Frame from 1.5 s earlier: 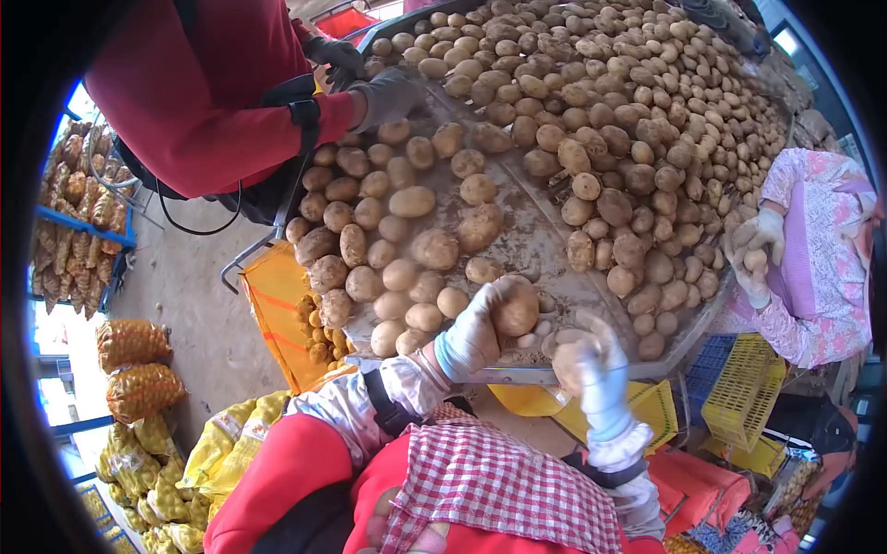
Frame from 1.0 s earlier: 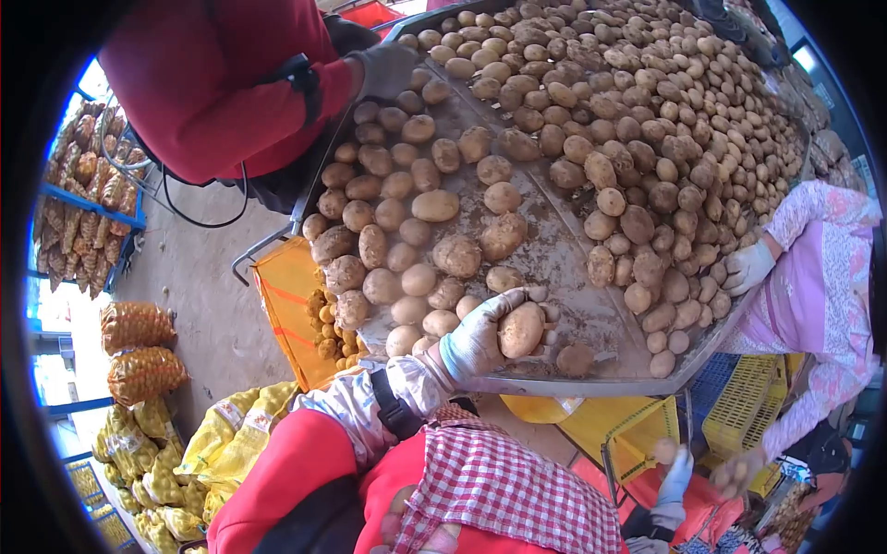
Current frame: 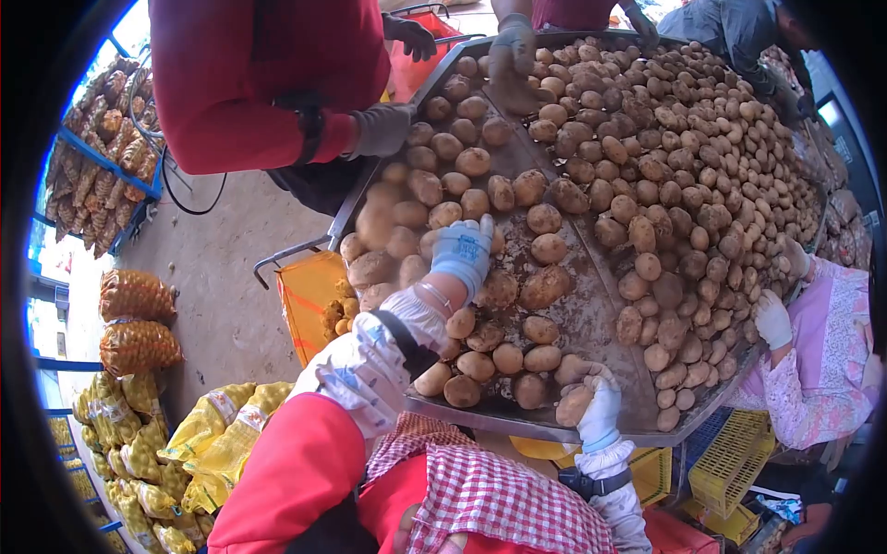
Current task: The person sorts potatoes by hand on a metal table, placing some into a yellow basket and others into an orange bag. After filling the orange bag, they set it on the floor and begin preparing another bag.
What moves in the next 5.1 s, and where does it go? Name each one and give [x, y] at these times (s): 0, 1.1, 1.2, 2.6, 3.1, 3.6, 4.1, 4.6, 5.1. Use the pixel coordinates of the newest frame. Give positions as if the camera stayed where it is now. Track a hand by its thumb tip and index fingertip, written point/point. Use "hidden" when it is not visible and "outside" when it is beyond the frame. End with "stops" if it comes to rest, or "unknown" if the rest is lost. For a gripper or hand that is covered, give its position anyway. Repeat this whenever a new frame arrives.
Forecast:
large oval potato: [574, 404] [570, 435] [580, 436] hidden hidden hidden hidden hidden hidden
brown oval potato: [574, 368] [576, 383] [584, 384] hidden hidden hidden hidden hidden hidden
small pale potato: hidden hidden hidden hidden hidden [553, 350] [506, 363] hidden hidden
left hand: [487, 252]/[490, 216] [573, 366]/[583, 343] [546, 365]/[550, 319] [330, 316]/[343, 305] [436, 353]/[430, 317] [475, 367]/[482, 323] [462, 331]/[474, 286] [531, 374]/[554, 331] [509, 335]/[526, 287]
right hand: [591, 378]/[579, 371] [594, 375]/[556, 371] [617, 379]/[565, 377] [553, 388]/[567, 367] [534, 362]/[536, 347] [556, 332]/[546, 313] [508, 339]/[510, 308] [653, 351]/[676, 325] [586, 358]/[594, 353]

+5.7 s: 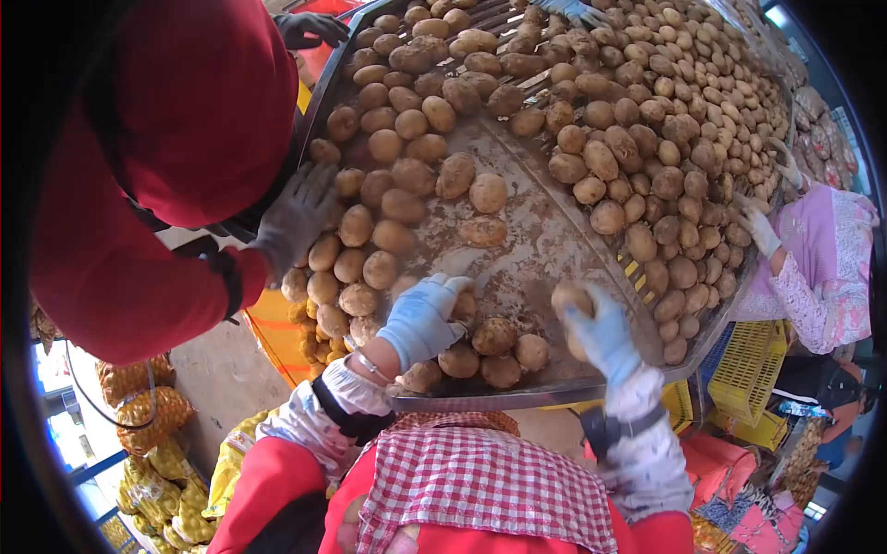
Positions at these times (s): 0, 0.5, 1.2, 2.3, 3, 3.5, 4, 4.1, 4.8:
pale oval potato: [571, 301] [529, 347] [546, 368] [718, 502] hidden hidden hidden hidden hidden
rough muddy potato: [495, 337] [472, 317] hidden hidden hidden hidden hidden hidden hidden
handful of potatoes: hidden hidden hidden [626, 406] [683, 419] [771, 429] hidden hidden hidden
left hand: [462, 325]/[470, 283] [430, 270]/[492, 261] [521, 329]/[521, 313] [641, 388]/[642, 378] [637, 399]/[649, 360] [525, 362]/[530, 330] [522, 329]/[523, 290] [481, 278]/[459, 233] [492, 360]/[487, 301]
right hand: [551, 307]/[558, 293] [506, 368]/[517, 328] [566, 308]/[528, 323] [731, 519]/[724, 512] [714, 401]/[687, 409] [779, 448]/[772, 428] [707, 413]/[716, 403] [705, 404]/[718, 389] [551, 333]/[568, 297]

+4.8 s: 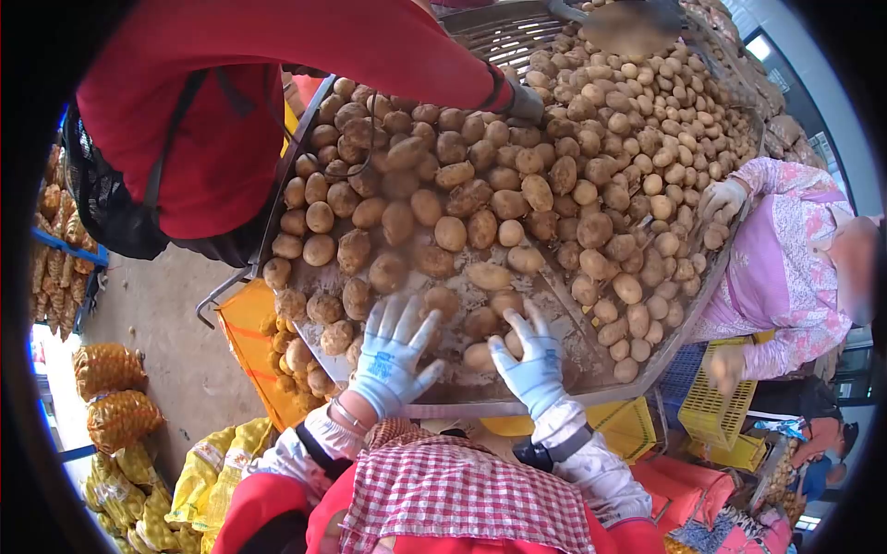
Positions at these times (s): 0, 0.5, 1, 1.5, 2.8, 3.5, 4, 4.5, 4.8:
smooth tan potato: hidden hidden [568, 290] [624, 401] hidden hidden hidden hidden hidden
left hand: [438, 366]/[433, 311] [462, 295]/[475, 267] [570, 308]/[572, 274] [429, 299]/[429, 254] [394, 349]/[374, 293] [404, 374]/[399, 326] [463, 295]/[454, 247] [448, 213]/[444, 180] [420, 284]/[419, 245]
right hand: [494, 344]/[511, 311] [551, 355]/[576, 326] [598, 364]/[596, 339] [643, 391]/[627, 383] [505, 382]/[526, 355] [496, 349]/[497, 340] [576, 328]/[577, 321] [539, 343]/[545, 321] [537, 343]/[546, 317]

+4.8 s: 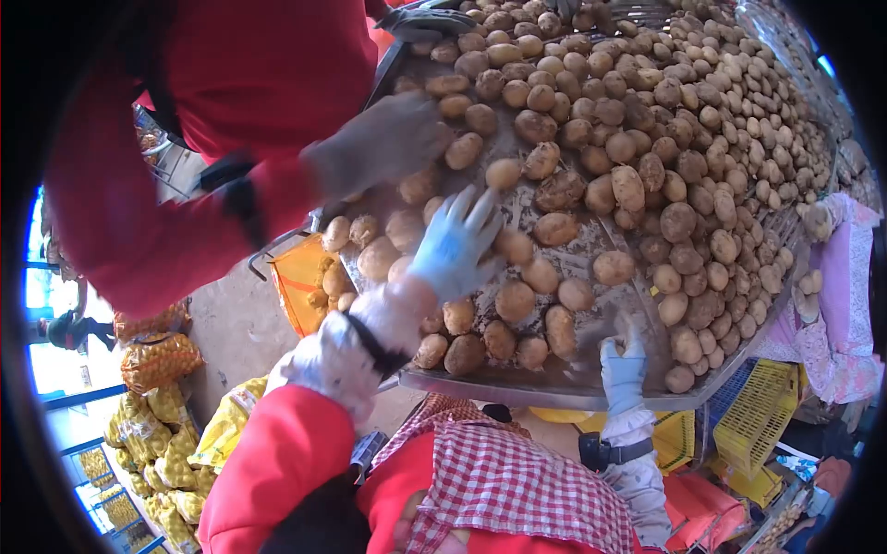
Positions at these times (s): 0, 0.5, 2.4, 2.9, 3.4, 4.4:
left hand: [500, 259]/[503, 215] [497, 334]/[505, 279] unknown
right hand: [607, 337]/[620, 311] [539, 302]/[562, 267] unknown

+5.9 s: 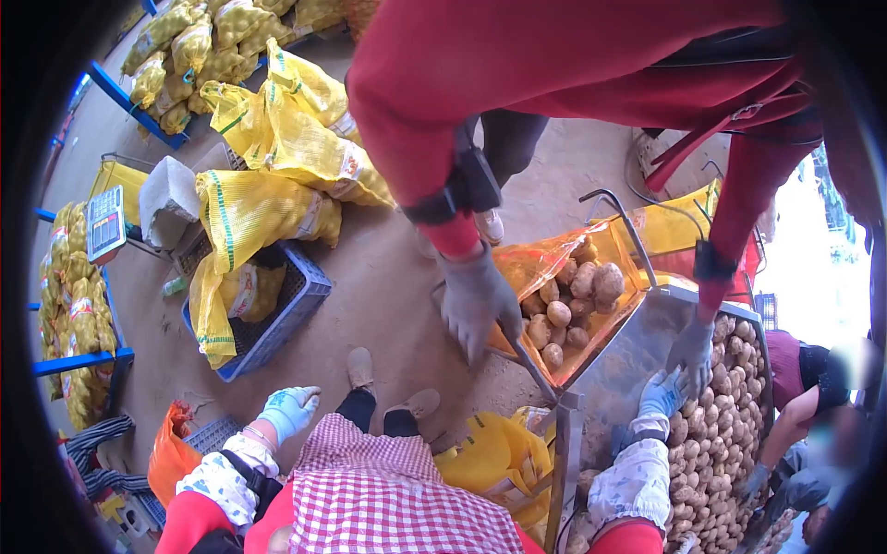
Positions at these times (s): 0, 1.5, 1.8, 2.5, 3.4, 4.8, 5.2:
empty orange mesh bag: hidden [285, 535] [285, 535] [285, 535] [285, 535] [292, 527] outside

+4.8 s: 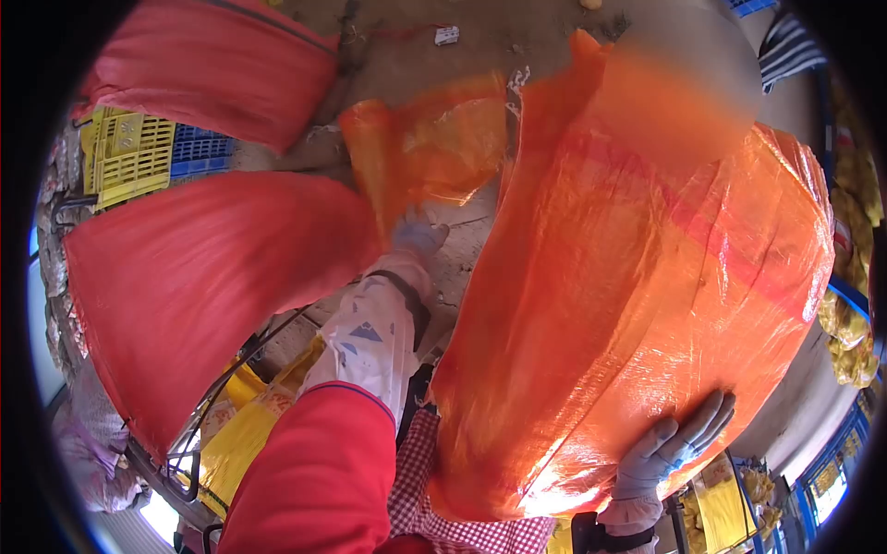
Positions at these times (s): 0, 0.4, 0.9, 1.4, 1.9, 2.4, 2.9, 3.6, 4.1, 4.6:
empty orange mesh bag: [420, 150] [364, 136] hidden outside outside outside outside outside outside outside
left hand: [443, 230]/[425, 216] [340, 227]/[339, 170] unknown

